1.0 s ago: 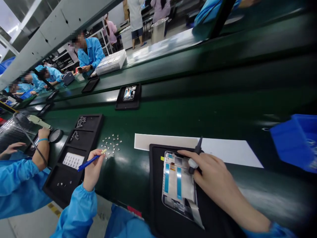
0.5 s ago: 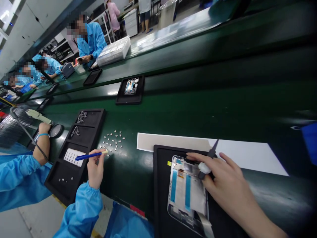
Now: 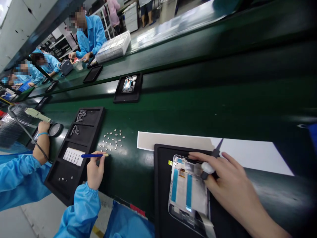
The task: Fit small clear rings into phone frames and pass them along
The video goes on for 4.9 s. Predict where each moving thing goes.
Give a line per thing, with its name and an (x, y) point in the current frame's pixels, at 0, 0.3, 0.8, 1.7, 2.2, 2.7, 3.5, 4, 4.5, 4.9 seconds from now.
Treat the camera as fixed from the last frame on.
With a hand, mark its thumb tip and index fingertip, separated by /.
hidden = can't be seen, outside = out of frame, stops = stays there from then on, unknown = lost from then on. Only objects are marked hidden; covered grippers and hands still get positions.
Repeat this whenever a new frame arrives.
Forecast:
blue pick-up pen: (94, 155) (105, 155) (145, 166) (151, 170) (151, 172) (150, 163) (160, 153) (176, 151) stops
black tweezers with white tape: (211, 163) (221, 171) (222, 176) (231, 176) (229, 175) (230, 174) (316, 173) (226, 158) (217, 157) (218, 157)
left hand: (103, 155)/(102, 154) (117, 156)/(112, 154) (173, 166)/(168, 166) (180, 167)/(179, 169) (180, 168)/(179, 169) (178, 164)/(173, 164) (185, 161)/(175, 157) (196, 157)/(190, 153) (196, 160)/(189, 155) (199, 159)/(191, 155)
right hand: (211, 169)/(190, 155) (197, 168)/(190, 160) (191, 173)/(194, 165) (202, 173)/(203, 162) (200, 173)/(204, 161) (204, 174)/(206, 163) (286, 165)/(279, 154) (232, 166)/(207, 154) (218, 168)/(202, 154) (218, 166)/(203, 154)

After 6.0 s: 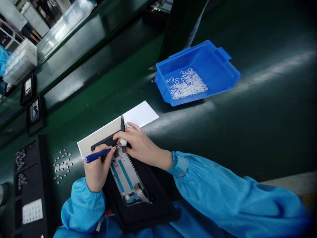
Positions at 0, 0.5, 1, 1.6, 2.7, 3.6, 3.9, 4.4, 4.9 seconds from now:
blue pick-up pen: (99, 155) (94, 150) (95, 148) (104, 158) (84, 154) (105, 160) (106, 152) (114, 164) (123, 162)
black tweezers with white tape: (123, 136) (123, 136) (123, 136) (123, 135) (122, 136) (123, 136) (124, 137) (129, 136) (137, 135)
left hand: (113, 150)/(110, 148) (109, 148)/(107, 148) (110, 146)/(107, 147) (115, 150)/(112, 148) (99, 147)/(96, 149) (114, 151)/(112, 150) (114, 147)/(112, 148) (104, 161)/(109, 154) (110, 157)/(115, 149)
right hand: (128, 143)/(115, 141) (127, 143)/(115, 141) (127, 143)/(114, 141) (128, 143)/(115, 141) (123, 143)/(114, 142) (126, 144)/(114, 143) (126, 144)/(114, 142) (123, 136)/(114, 134) (121, 134)/(120, 131)

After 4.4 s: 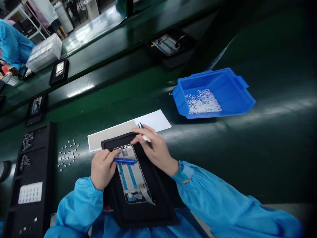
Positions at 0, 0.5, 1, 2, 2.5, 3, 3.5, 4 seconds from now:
blue pick-up pen: (123, 161) (131, 161) (126, 173) (125, 173) (130, 169) (126, 169) (119, 157) (105, 149)
black tweezers with white tape: (145, 136) (154, 136) (146, 145) (141, 150) (150, 142) (140, 148) (144, 146) (142, 140)
phone frame with blue strips: (131, 174) (131, 174) (131, 174) (131, 174) (131, 174) (131, 174) (131, 175) (131, 188)
left hand: (114, 155)/(119, 151) (118, 153)/(124, 148) (115, 157)/(121, 157) (114, 156)/(121, 156) (116, 156)/(125, 149) (113, 157)/(123, 149) (115, 156)/(114, 140) (117, 154)/(122, 145)
right hand: (138, 135)/(130, 132) (140, 132)/(137, 130) (133, 144)/(134, 145) (130, 148)/(133, 151) (135, 141)/(137, 143) (134, 144)/(125, 140) (130, 146)/(130, 142) (128, 143)/(132, 137)

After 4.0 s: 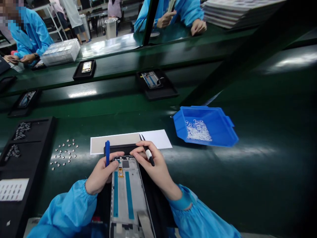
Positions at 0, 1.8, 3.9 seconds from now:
blue pick-up pen: (107, 153) (88, 191) outside
black tweezers with white tape: (148, 151) (162, 148) (148, 144)
black foam tray: (131, 192) (114, 181) (66, 100)
phone frame with blue strips: (129, 197) (118, 180) (67, 95)
black foam tray: (156, 84) (156, 84) (137, 202)
phone frame with blue strips: (152, 79) (152, 79) (126, 179)
left hand: (122, 160)/(123, 153) (94, 194)/(98, 175) (115, 234)/(114, 206)
right hand: (134, 152)/(137, 147) (153, 141)/(155, 133) (138, 145)/(139, 134)

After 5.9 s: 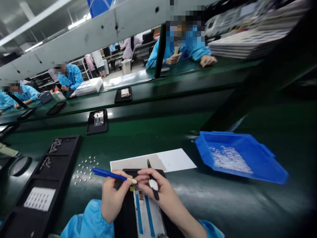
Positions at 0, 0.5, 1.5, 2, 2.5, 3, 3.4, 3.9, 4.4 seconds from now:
blue pick-up pen: (113, 175) (122, 173) (122, 169) (122, 171) (130, 176) (133, 177) (135, 180) (143, 183) (145, 181)
black tweezers with white tape: (153, 182) (164, 176) (167, 177) (221, 161) (163, 183) stops
left hand: (129, 177)/(128, 178) (141, 176)/(139, 175) (138, 172)/(133, 172) (137, 175)/(136, 175) (142, 178)/(141, 177) (144, 181)/(145, 179) (146, 183)/(147, 180) (151, 183)/(150, 181) (152, 183)/(150, 181)
right hand: (138, 182)/(139, 175) (149, 176)/(149, 170) (158, 175)/(158, 170) (208, 161)/(200, 153) (165, 185)/(152, 179) stops

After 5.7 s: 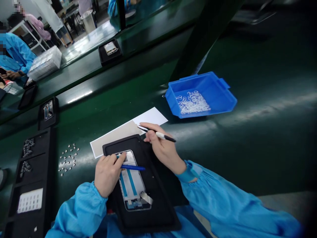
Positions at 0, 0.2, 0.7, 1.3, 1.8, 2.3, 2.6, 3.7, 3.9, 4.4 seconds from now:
blue pick-up pen: (131, 167) (134, 167) (142, 139) (143, 140) (140, 139) (123, 143) (124, 143) (127, 144) (127, 144) (130, 145)
black tweezers with white tape: (158, 134) (160, 120) (153, 117) (153, 116) (162, 116) (145, 146) (144, 147) (143, 148) (143, 148) (146, 149)
left hand: (117, 160)/(124, 153) (118, 161)/(124, 154) (136, 136)/(135, 130) (137, 136)/(135, 130) (133, 136)/(134, 130) (123, 147)/(123, 152) (123, 147)/(123, 151) (123, 149)/(124, 151) stops
right hand: (148, 129)/(139, 124) (153, 115)/(145, 115) (141, 116)/(144, 119) (142, 117)/(148, 120) (147, 116)/(153, 120) (132, 145)/(137, 151) stops

